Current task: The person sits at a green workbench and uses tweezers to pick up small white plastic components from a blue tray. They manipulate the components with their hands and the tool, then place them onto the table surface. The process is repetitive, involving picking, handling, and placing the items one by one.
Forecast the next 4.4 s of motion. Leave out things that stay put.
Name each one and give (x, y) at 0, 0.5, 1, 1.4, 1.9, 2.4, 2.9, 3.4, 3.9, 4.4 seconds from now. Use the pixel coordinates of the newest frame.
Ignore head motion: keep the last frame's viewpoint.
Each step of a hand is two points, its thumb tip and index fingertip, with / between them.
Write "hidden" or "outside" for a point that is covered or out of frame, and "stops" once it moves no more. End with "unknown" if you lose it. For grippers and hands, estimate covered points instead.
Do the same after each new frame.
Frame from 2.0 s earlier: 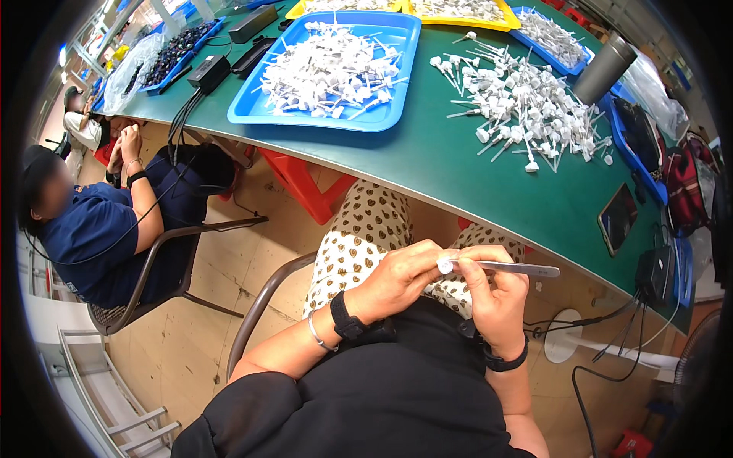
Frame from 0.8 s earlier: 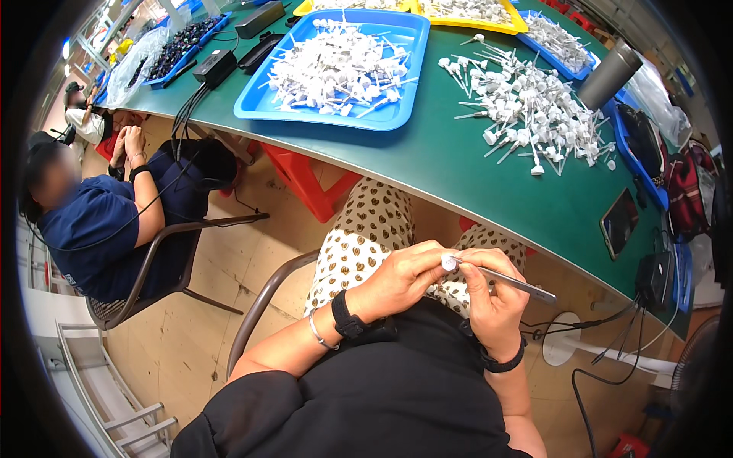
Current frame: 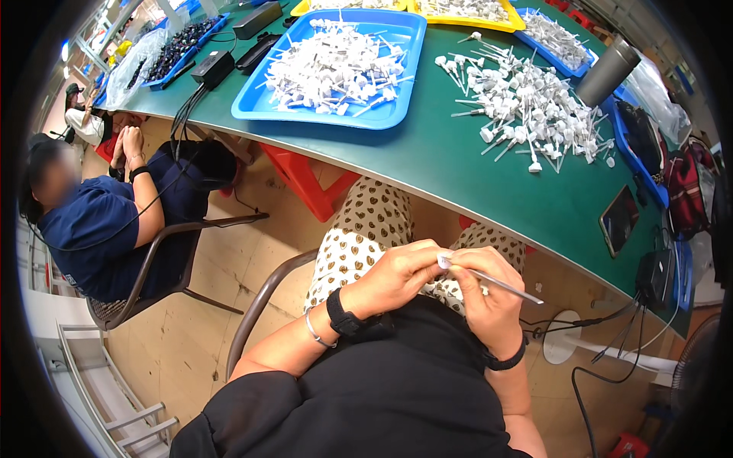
metal tweezers: (498, 283) (475, 252) (456, 250) (447, 249) (498, 245) (525, 255) (517, 252) (516, 251) (523, 251) (540, 250)
white plastic stemmed component: (444, 260) (439, 248) (431, 254) (430, 257) (435, 259) (436, 257) (436, 251) (441, 251) (440, 243) (445, 240)
left hand: (446, 269)/(459, 255) (446, 263)/(463, 241) (431, 242)/(442, 242) (429, 249)/(441, 241) (443, 262)/(443, 254) (443, 263)/(439, 256) (444, 265)/(442, 246) (443, 265)/(447, 240) (440, 254)/(444, 231) (436, 239)/(445, 223)
right hand: (457, 267)/(461, 258) (454, 256)/(441, 247) (439, 261)/(437, 261) (435, 261)/(434, 258) (473, 249)/(460, 238) (523, 257)/(488, 236) (510, 251)/(486, 235) (509, 247)/(486, 235) (516, 250)/(491, 237) (527, 249)/(518, 231)

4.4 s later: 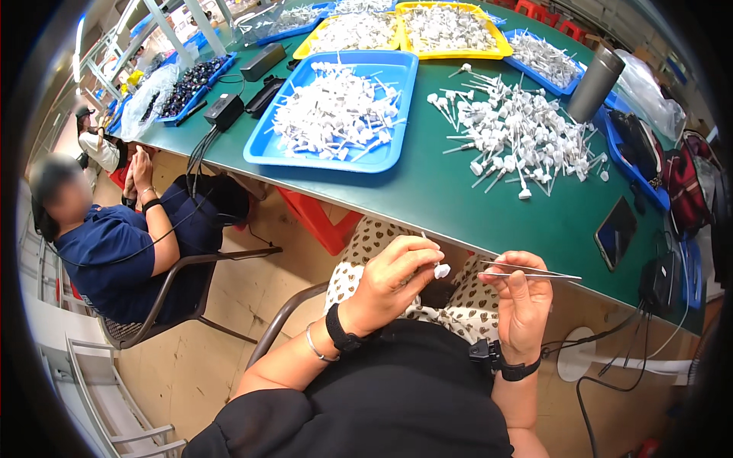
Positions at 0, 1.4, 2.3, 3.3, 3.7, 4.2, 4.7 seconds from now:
metal tweezers: (530, 273) (492, 304) (515, 293) (532, 277) (529, 276) (525, 279) (531, 276)
left hand: (433, 269)/(439, 254) (443, 287)/(443, 282) (439, 282)/(441, 274) (460, 145)/(452, 140) (454, 147)/(446, 142) (462, 133)/(463, 127) (463, 182)/(460, 183)
right hand: (517, 273)/(509, 257) (453, 287)/(460, 281) (483, 285)/(491, 270) (507, 271)/(506, 258) (502, 271)/(501, 259) (498, 273)/(497, 262) (506, 271)/(505, 256)

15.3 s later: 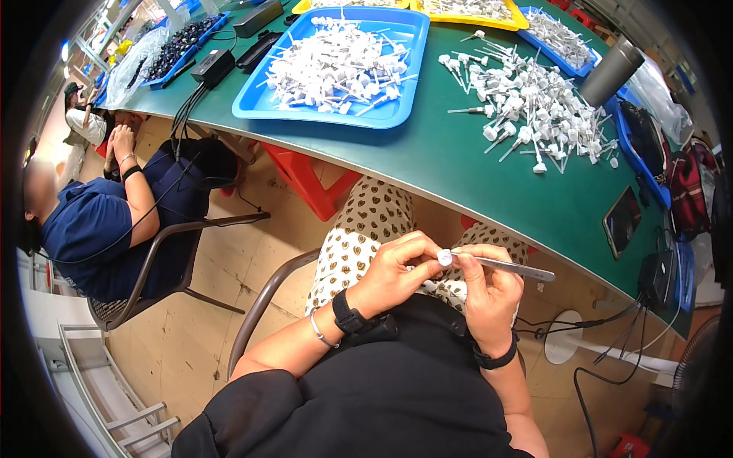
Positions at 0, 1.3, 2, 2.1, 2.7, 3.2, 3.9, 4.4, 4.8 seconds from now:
metal tweezers: (504, 266) (489, 273) (505, 268) (505, 271) (498, 274) (492, 273) (499, 268) (495, 269) (503, 263)

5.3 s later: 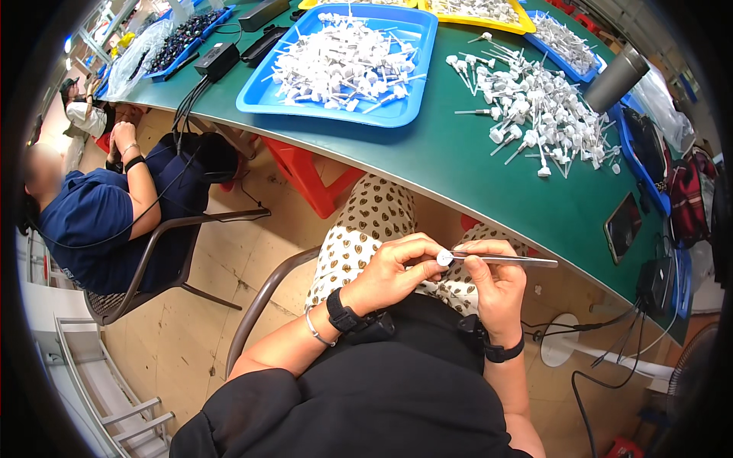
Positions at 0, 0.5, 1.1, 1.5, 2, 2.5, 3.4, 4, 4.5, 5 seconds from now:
metal tweezers: (505, 259) (505, 257) (505, 252) (501, 251) (499, 254) (499, 253) (553, 252) (546, 250) (556, 253) (555, 249)
left hand: (440, 264)/(447, 259) (441, 265)/(446, 260) (444, 268)/(447, 263) (441, 267)/(444, 262) (440, 266)/(441, 261) (439, 267)/(440, 263) (477, 117)/(468, 110) (439, 152)/(434, 148) (433, 150)/(431, 151) (413, 149)/(420, 154)
right hand: (467, 259)/(468, 249) (470, 259)/(469, 249) (476, 255)/(469, 250) (478, 252)/(472, 244) (472, 256)/(468, 247) (475, 252)/(470, 246) (540, 243)/(529, 236) (530, 244)/(522, 238) (541, 244)/(533, 239) (540, 242)/(533, 235)

